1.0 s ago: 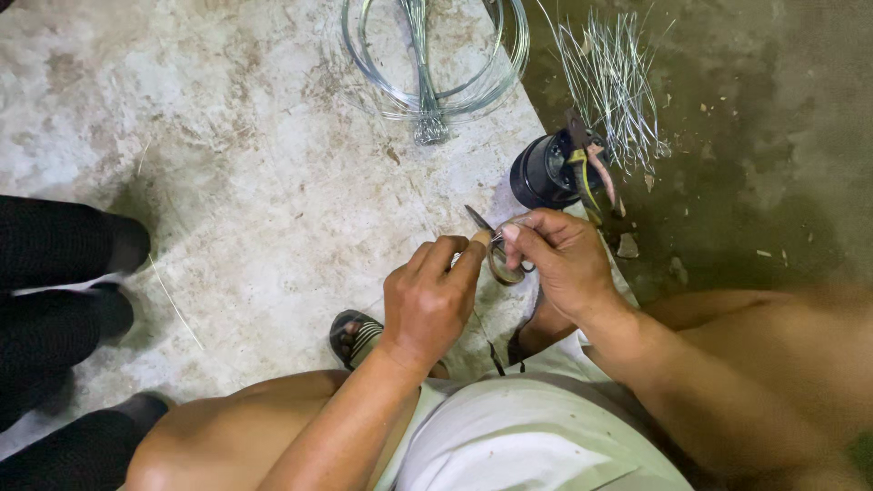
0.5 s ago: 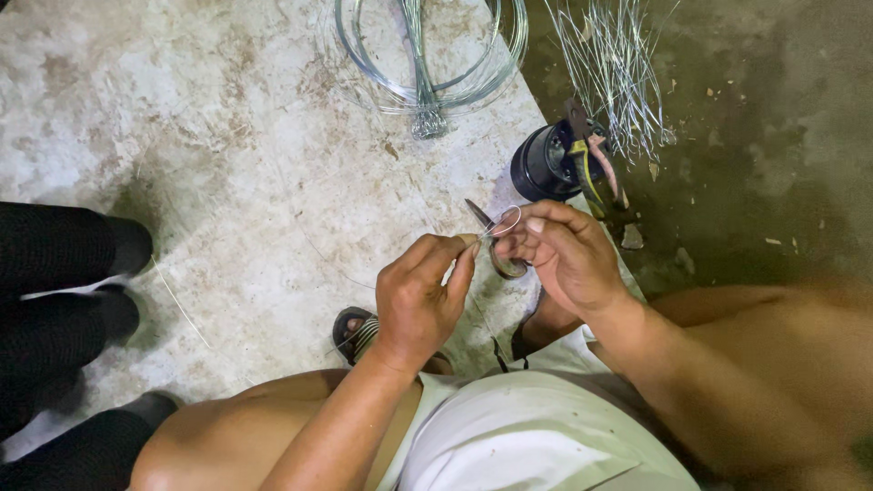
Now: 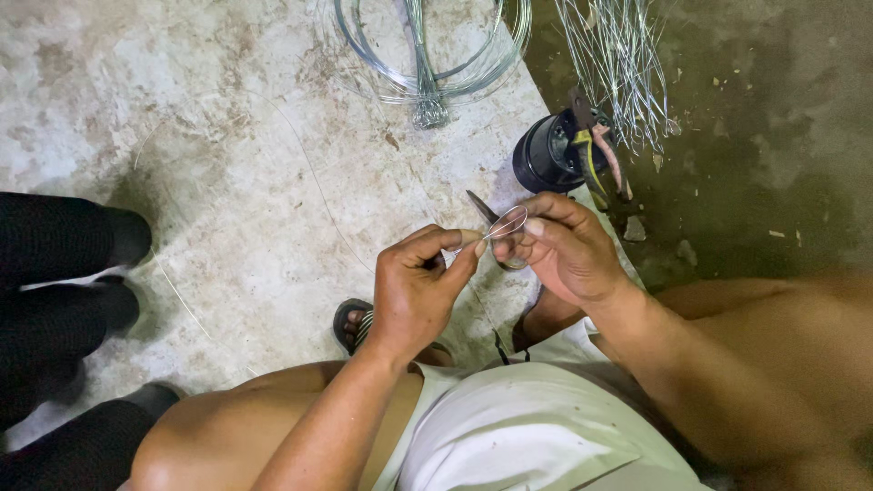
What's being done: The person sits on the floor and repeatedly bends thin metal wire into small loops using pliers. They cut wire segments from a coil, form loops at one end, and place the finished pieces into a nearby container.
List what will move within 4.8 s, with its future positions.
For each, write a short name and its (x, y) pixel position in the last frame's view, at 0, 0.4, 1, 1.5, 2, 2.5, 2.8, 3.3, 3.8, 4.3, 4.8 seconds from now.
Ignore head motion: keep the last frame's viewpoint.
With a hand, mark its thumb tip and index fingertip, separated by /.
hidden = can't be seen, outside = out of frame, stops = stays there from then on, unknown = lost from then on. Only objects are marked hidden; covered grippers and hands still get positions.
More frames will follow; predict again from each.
thin silver wire with looped end: (491, 233) (491, 237) (489, 232) (486, 232) (483, 233) (489, 250) (499, 264) (484, 235) (484, 227) (497, 256) (480, 234)
left hand: (479, 249)/(478, 237) (479, 250)/(481, 241) (477, 246)/(481, 241) (473, 242)/(477, 245) (473, 238)/(476, 235) (481, 257)/(484, 245) (491, 274)/(494, 265) (473, 242)/(475, 235) (475, 238)/(473, 233) (484, 265)/(488, 258) (467, 243)/(468, 237)
right hand: (535, 221)/(521, 220) (534, 220)/(523, 224) (520, 226)/(512, 204) (506, 233)/(510, 220) (493, 249)/(493, 237) (506, 252)/(507, 242) (510, 248)/(505, 249) (498, 248)/(491, 249) (496, 250)/(495, 244) (512, 241)/(508, 235) (495, 253)/(487, 251)

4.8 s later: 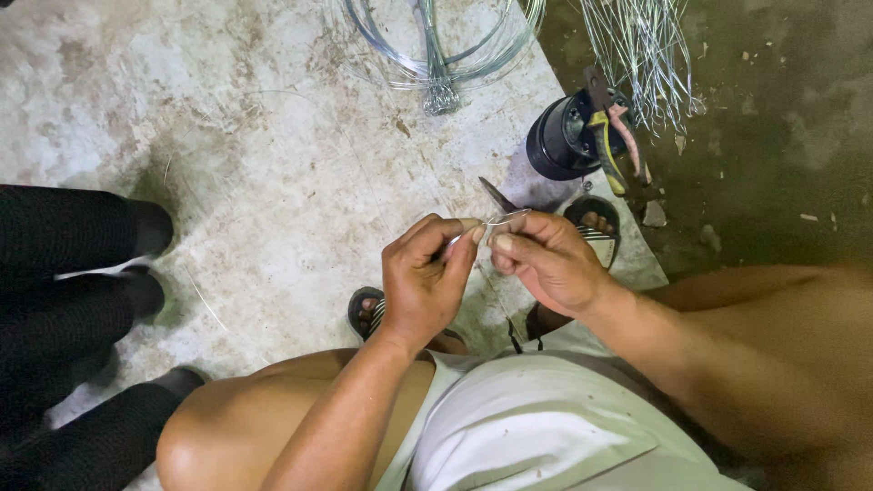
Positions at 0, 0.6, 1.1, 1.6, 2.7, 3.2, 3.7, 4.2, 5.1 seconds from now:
thin silver wire with looped end: (490, 224) (504, 245) (494, 232) (491, 226) (500, 253) (495, 236) (489, 234) (496, 242) (515, 265)
left hand: (476, 234)/(477, 227) (489, 255)/(491, 248) (480, 241)/(480, 240) (479, 237)/(480, 228) (487, 259)/(488, 252) (480, 246)/(481, 239) (479, 244)/(477, 240) (485, 249)/(481, 246) (492, 283)/(494, 274)
right hand: (506, 243)/(498, 241) (515, 236)/(516, 232) (508, 240)/(500, 242) (503, 237)/(502, 236) (512, 238)/(513, 249) (510, 241)/(507, 245) (507, 246)/(502, 252) (504, 256)/(503, 233) (520, 251)/(521, 262)

